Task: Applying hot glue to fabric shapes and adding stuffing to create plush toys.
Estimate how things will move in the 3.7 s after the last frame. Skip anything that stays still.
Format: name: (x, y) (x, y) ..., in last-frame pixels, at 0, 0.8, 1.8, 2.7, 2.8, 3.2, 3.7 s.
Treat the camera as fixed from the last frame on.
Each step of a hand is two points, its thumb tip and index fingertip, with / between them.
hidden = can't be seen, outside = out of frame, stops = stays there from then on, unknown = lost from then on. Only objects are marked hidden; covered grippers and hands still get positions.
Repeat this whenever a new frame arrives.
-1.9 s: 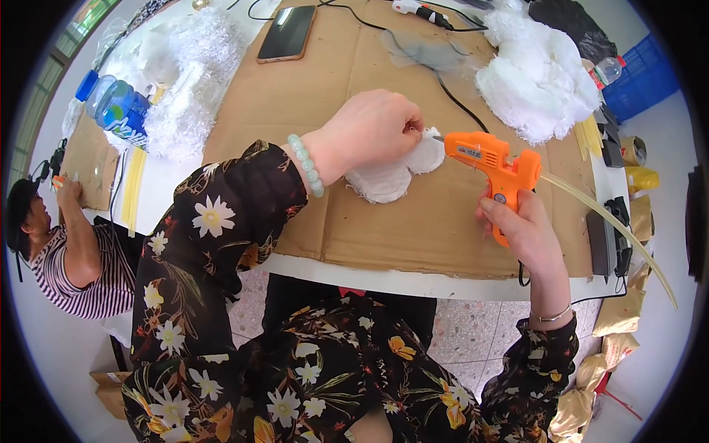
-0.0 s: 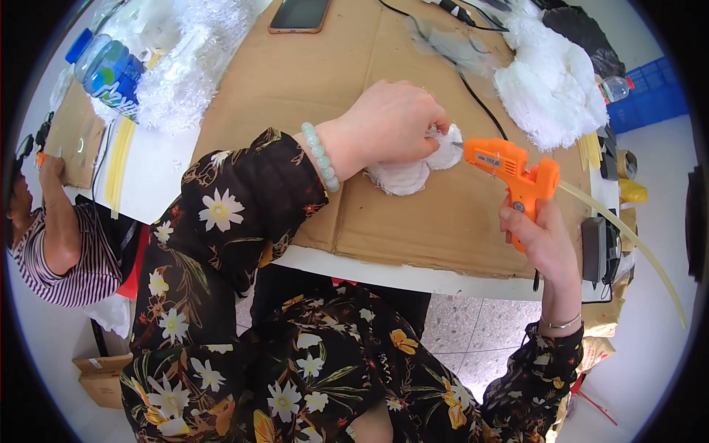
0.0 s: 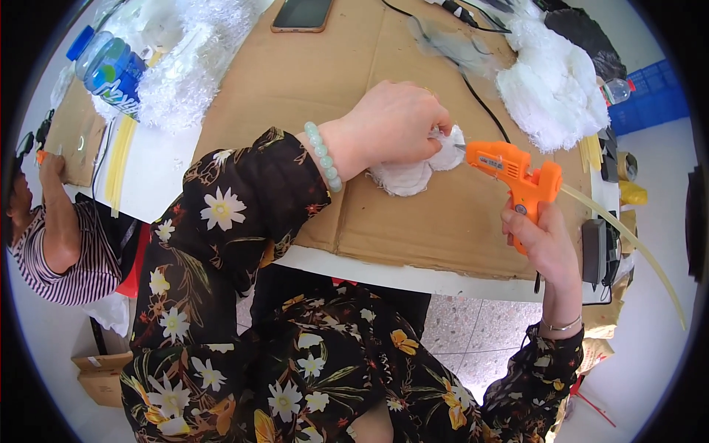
orange hot glue gun: (516, 175) (518, 192) (508, 192) (499, 188) (502, 186) (500, 186) (499, 197)
left hand: (429, 138)/(436, 133) (432, 138)/(438, 133) (433, 138)/(438, 133) (433, 125)/(441, 131) (432, 123)/(442, 132) unknown
right hand: (507, 216)/(507, 207) (507, 232)/(508, 225) (499, 237)/(499, 222) (491, 233)/(490, 212) (491, 231)/(492, 210) (490, 233)/(489, 210) (491, 245)/(489, 224)

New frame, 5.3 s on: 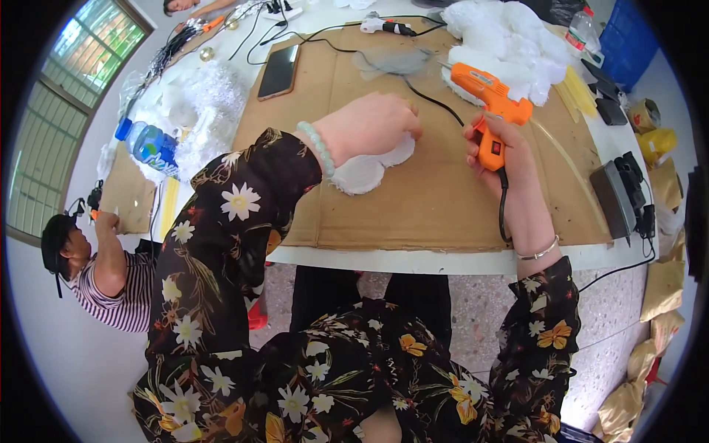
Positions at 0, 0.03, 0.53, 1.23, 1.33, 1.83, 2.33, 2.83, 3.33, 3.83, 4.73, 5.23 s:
orange hot glue gun: (491, 97) (488, 97) (481, 105) (474, 103) (475, 105) (470, 105) (468, 104) (469, 106) hidden hidden (473, 163) (456, 158)
white wing-shaped fabric piece: (372, 164) (371, 163) (365, 165) (362, 171) (365, 172) (360, 170) (360, 168) (362, 167) (361, 167) (358, 165) (359, 168) (361, 173)
left hand: (393, 130)/(412, 136) (392, 132)/(410, 138) (387, 130)/(403, 139) (373, 147)/(397, 140) (378, 149)/(404, 146) (366, 145)/(392, 144) (361, 150)/(387, 150) (366, 151)/(389, 151) (365, 141)/(399, 139) (364, 155)/(381, 145) (355, 134)/(392, 122) (361, 130)/(395, 121)
right hand: (489, 114)/(478, 120) (488, 115)/(476, 121) (474, 122)/(462, 135) (469, 123)/(458, 134) stops

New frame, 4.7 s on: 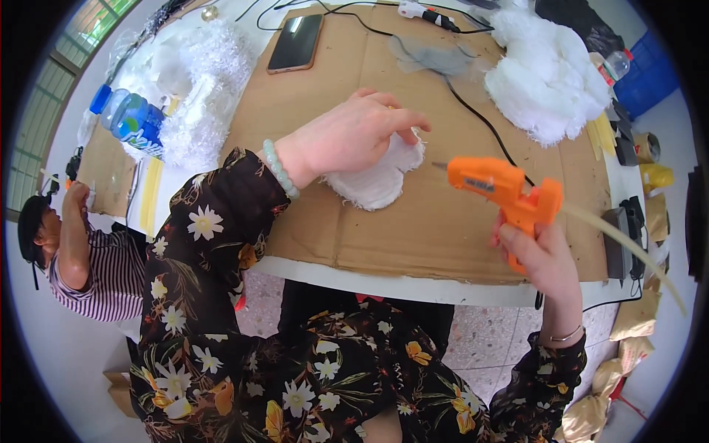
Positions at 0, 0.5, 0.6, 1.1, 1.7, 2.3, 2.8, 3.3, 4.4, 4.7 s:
orange hot glue gun: (507, 193) (489, 183) (491, 183) (489, 185) (491, 189) (485, 191) (480, 190) (532, 178) (510, 90) (502, 91)
white wing-shaped fabric piece: (377, 172) (379, 179) (380, 179) (375, 178) (382, 180) (388, 178) (384, 178) (384, 178) (359, 152) (353, 138)
left hand: (377, 131)/(422, 125) (386, 128)/(427, 125) (387, 128)/(428, 125) (384, 129)/(423, 125) (393, 129)/(429, 128) (401, 129)/(436, 131) (398, 128)/(434, 130) (403, 135)/(430, 131) (380, 147)/(383, 131) (377, 142)/(376, 133)
right hand: (507, 229)/(502, 211) (485, 225)/(488, 210) (486, 223)/(490, 208) (486, 225)/(489, 215) (488, 229)/(492, 216) (481, 230)/(486, 217) (479, 231)/(482, 219) (524, 216)/(513, 214) (502, 102)/(488, 117) (489, 105)/(476, 123)

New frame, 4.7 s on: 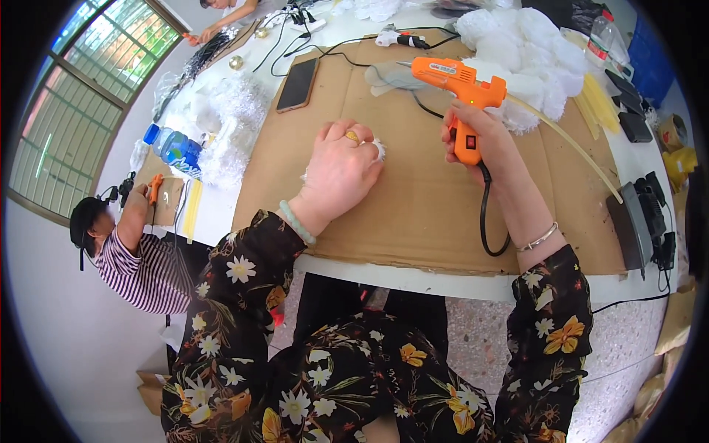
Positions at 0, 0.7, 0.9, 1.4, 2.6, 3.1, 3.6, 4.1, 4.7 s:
orange hot glue gun: (462, 86) (408, 140) (397, 158) (404, 154) hidden (454, 165) (451, 166) (444, 165) (475, 159)
white wing-shaped fabric piece: (352, 164) (368, 196) (366, 194) (375, 186) (378, 185) (383, 184) (380, 182) (391, 176) (406, 183)
left hand: (374, 166)/(372, 157) (373, 242)/(375, 240) (375, 242)/(372, 238) (377, 224)/(372, 222) (353, 204)/(355, 182) (369, 213)/(372, 207) (355, 211)/(360, 206) (375, 205)/(374, 200) (392, 189)/(419, 148)
right hand: (454, 102)/(450, 124) (393, 175)/(390, 179) (384, 193)/(384, 196) (389, 182)/(389, 186) unknown

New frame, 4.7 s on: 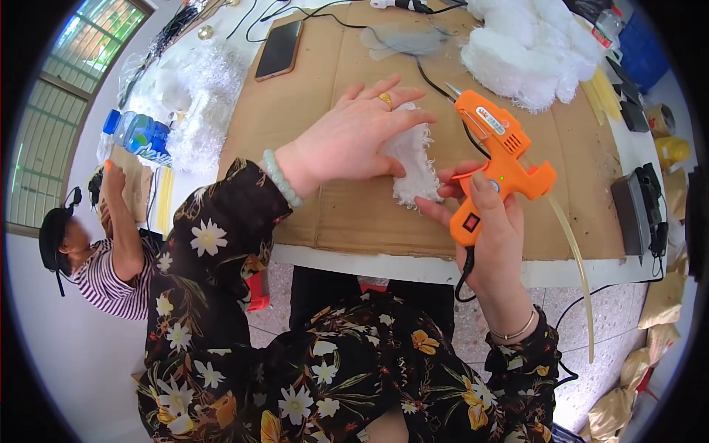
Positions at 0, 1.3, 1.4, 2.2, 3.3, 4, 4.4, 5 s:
orange hot glue gun: (501, 146) (489, 146) (489, 146) (523, 141) (475, 124) (462, 134) (458, 137) (461, 144)
white wing-shaped fabric piece: (410, 155) (405, 148) (406, 148) (413, 149) (409, 153) (424, 156) stops
left hand: (395, 163)/(429, 120) (399, 244)/(409, 203) (399, 241)/(409, 201) (402, 228)/(416, 184) (358, 161)/(353, 134) (383, 122)/(382, 121) stops
right hand: (480, 172)/(461, 167) (472, 168)/(459, 163) (472, 167)/(458, 163) (511, 161)/(488, 158) (477, 158)/(469, 154) (459, 174)/(459, 169) (455, 176)/(458, 172) (462, 183)/(464, 173)

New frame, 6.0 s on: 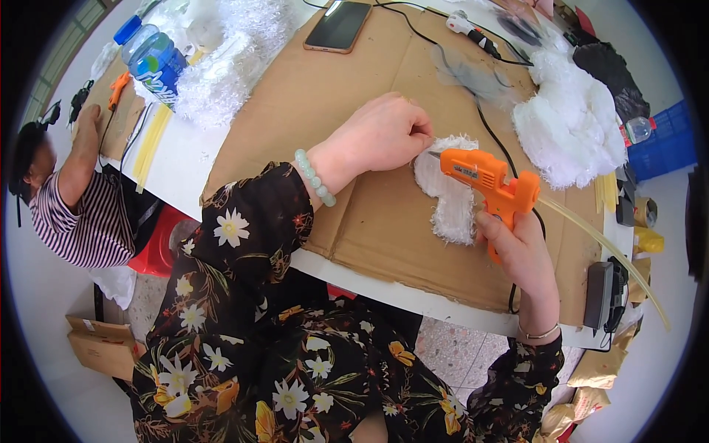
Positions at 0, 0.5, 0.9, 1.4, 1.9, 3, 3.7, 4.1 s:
orange hot glue gun: (493, 184) (489, 191) (489, 198) (496, 210) (506, 220) (500, 210) (493, 205) (494, 206)
right hand: (481, 218)/(483, 206) (478, 227)/(482, 213) (481, 235)/(483, 213) (487, 248)/(490, 223) (498, 254)/(502, 235) (492, 249)/(495, 224) (485, 244)/(489, 219) (486, 244)/(490, 220)

